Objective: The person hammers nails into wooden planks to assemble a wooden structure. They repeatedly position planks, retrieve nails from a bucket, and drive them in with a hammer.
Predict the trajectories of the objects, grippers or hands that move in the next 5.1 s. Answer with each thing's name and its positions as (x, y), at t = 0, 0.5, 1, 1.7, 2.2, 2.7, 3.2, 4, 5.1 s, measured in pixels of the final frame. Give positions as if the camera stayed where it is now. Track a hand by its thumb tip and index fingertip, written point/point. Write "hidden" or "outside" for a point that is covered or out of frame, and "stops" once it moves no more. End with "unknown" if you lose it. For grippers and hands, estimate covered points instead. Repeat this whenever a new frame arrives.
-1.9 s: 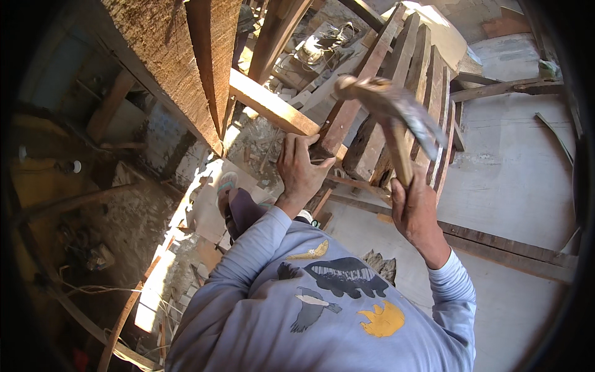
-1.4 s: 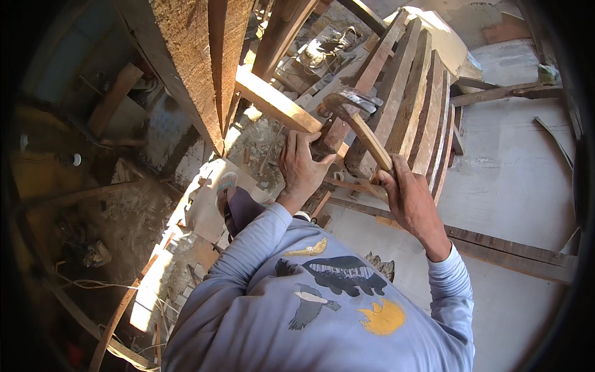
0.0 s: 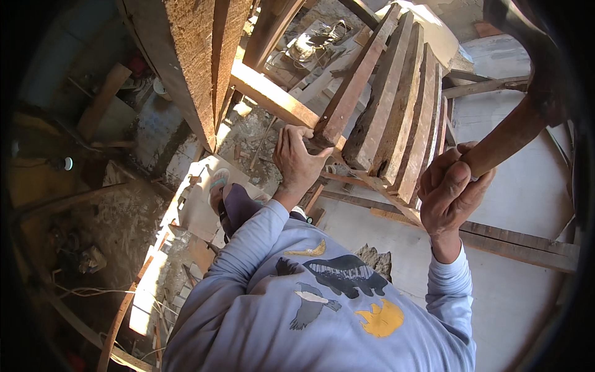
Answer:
claw hammer with wooden handle: (525, 119) (359, 129) (404, 85) (438, 219) (384, 236) (366, 242) (365, 247) (339, 236) (351, 265)
narrow reddish-brown wooden plank: (361, 73) (372, 69) (356, 71) (387, 62) (373, 71) (375, 64) stops
left hand: (327, 149)/(308, 134) (329, 146)/(308, 128) (324, 151)/(301, 131) (328, 144)/(307, 118) (391, 81)/(381, 58) (391, 97)/(389, 69) (388, 93)/(388, 72) (345, 202)/(335, 206) (347, 258)/(345, 255)
right hand: (422, 161)/(430, 146) (386, 170)/(395, 157) (399, 160)/(409, 144) (426, 211)/(422, 206) (375, 230)/(367, 230) (359, 237)/(351, 236) (360, 240)/(351, 239) (335, 234)/(336, 231) (346, 256)/(346, 259)

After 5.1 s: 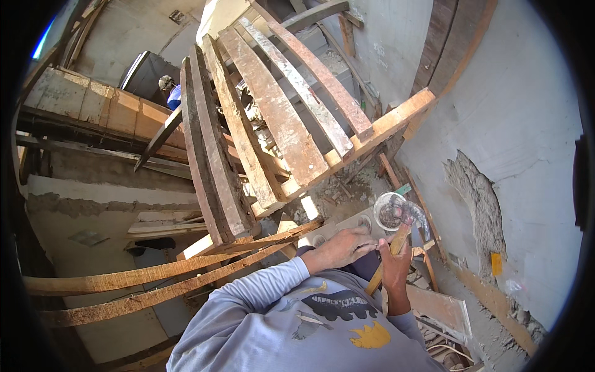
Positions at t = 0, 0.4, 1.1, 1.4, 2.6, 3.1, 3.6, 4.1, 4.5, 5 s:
claw hammer with wooden handle: (398, 240) (387, 219) (247, 121) (253, 118) (258, 148) (257, 116) (259, 114) (258, 117) (249, 141) (248, 128)
narrow reddish-brown wooden plank: (195, 153) (195, 153) (212, 153) (211, 151) (198, 136) (202, 134) (197, 134) (198, 133) (197, 143) (196, 130)
small metal nail: (378, 244) (287, 199) (195, 108) (199, 109) hidden hidden hidden hidden (199, 101) (198, 92)
left hand: (372, 250)/(374, 245) (276, 199)/(278, 195) (197, 109)/(198, 110) (200, 107)/(200, 108) (193, 110)/(194, 112) (199, 103)/(199, 103) (202, 98)/(202, 98) (204, 98)/(205, 97) (199, 100)/(201, 99) (187, 87)/(190, 85)
right hand: (382, 241)/(387, 241) (373, 230)/(374, 220) (243, 139)/(245, 130) (247, 140)/(253, 131) (245, 165)/(250, 153) (248, 139)/(258, 131) (253, 132)/(264, 120) (254, 135)/(263, 124) (242, 172)/(251, 161) (241, 156)/(251, 150)

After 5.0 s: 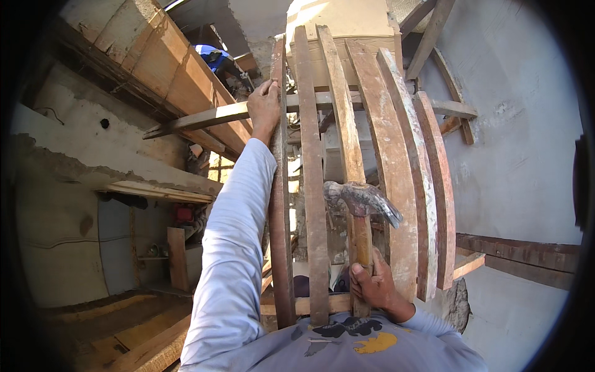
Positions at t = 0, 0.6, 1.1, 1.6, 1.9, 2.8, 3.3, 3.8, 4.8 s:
claw hammer with wooden handle: (362, 231) (322, 110) (309, 91) (253, 81) (255, 80) (256, 76) (255, 78) (261, 78) (243, 84)
small metal nail: (286, 106) (285, 87) (265, 88) (269, 92) (272, 90) (274, 87) (270, 91) (267, 95) (268, 89)
left hand: (273, 85)/(274, 82) (282, 91)/(285, 87) (261, 90)/(266, 89) (269, 92)/(275, 93) (271, 89)/(275, 91) (273, 89)/(275, 90) (269, 93)/(272, 93) (264, 92)/(271, 94) (271, 91)/(273, 89)
right hand: (352, 269)/(352, 253) (322, 152)/(335, 130) (320, 129)/(327, 108) (289, 86)/(261, 73) (282, 76)/(259, 72) (287, 80)/(260, 70) (298, 90)/(261, 71) (299, 87)/(269, 70) (277, 81)/(251, 76)

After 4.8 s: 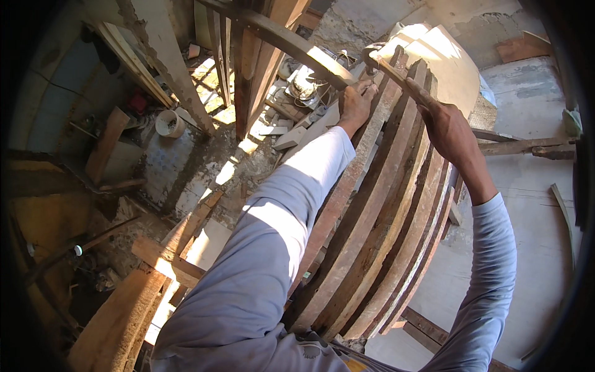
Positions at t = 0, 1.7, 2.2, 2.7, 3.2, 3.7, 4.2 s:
claw hammer with wooden handle: (398, 77) (416, 87) (426, 98) (404, 82) (408, 92) (422, 68) (414, 84)
narrow reddish-brown wooden plank: (351, 175) (354, 181) (350, 185) (353, 184) (350, 187) (347, 189) (346, 190)
left hand: (376, 89)/(374, 87) (393, 131)/(375, 97) (389, 123)/(370, 90) (390, 124)/(370, 90) (388, 124)/(373, 88) (387, 123)/(375, 92) (390, 115)/(373, 91)
right hand: (425, 112)/(414, 83) (434, 127)/(433, 95) (436, 134)/(439, 103) (430, 118)/(418, 91) (430, 118)/(424, 91) (434, 119)/(434, 88) (430, 124)/(431, 93)

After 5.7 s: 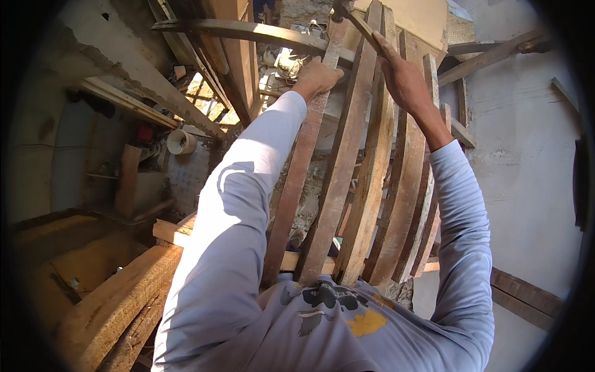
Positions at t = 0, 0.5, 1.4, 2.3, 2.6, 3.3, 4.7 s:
claw hammer with wooden handle: (363, 28) (344, 7) outside (350, 40) (351, 42) (342, 36) (440, 193)
narrow reddish-brown wooden plank: (303, 149) (313, 146) (316, 143) (320, 146) (321, 145) (318, 146) (312, 131)
left hand: (339, 71)/(319, 64) (343, 73)/(325, 66) (342, 74)/(323, 66) (346, 75)/(329, 65) (344, 74)/(325, 62) (341, 70)/(321, 59) (367, 118)/(365, 82)
right hand: (382, 58)/(377, 31) (370, 41)/(361, 12) (373, 35)/(366, 6) (373, 56)/(360, 32) (374, 51)/(361, 27) (369, 44)/(358, 23) (417, 204)/(414, 200)

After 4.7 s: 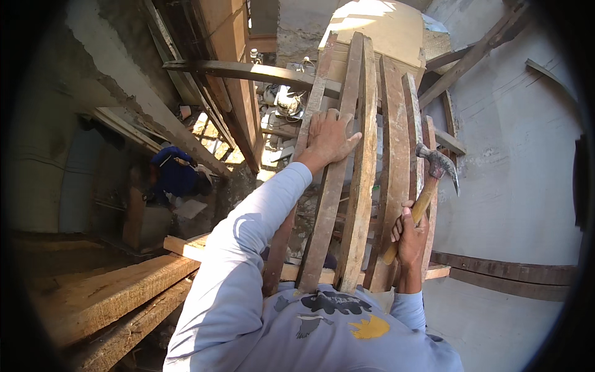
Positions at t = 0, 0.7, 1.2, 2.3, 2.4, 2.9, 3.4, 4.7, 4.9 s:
claw hammer with wooden handle: (427, 193) (407, 225) (408, 224) (398, 318) (393, 319) (349, 322) (311, 300) (276, 265) (276, 265)
left hand: (353, 139)/(348, 107) (342, 146)/(338, 112) (344, 145)/(343, 117) (346, 134)/(343, 110) (342, 133)/(338, 109) (380, 231)/(385, 199) (318, 302)/(315, 298) (279, 266)/(278, 267) (279, 266)/(279, 267)
right hand: (406, 207)/(403, 205) (390, 237)/(386, 235) (389, 234)/(386, 231) (387, 312)/(385, 308) (382, 316)/(379, 313) (341, 323)/(337, 323) (304, 307)/(304, 304) (321, 281)/(323, 280) (326, 283)/(327, 283)

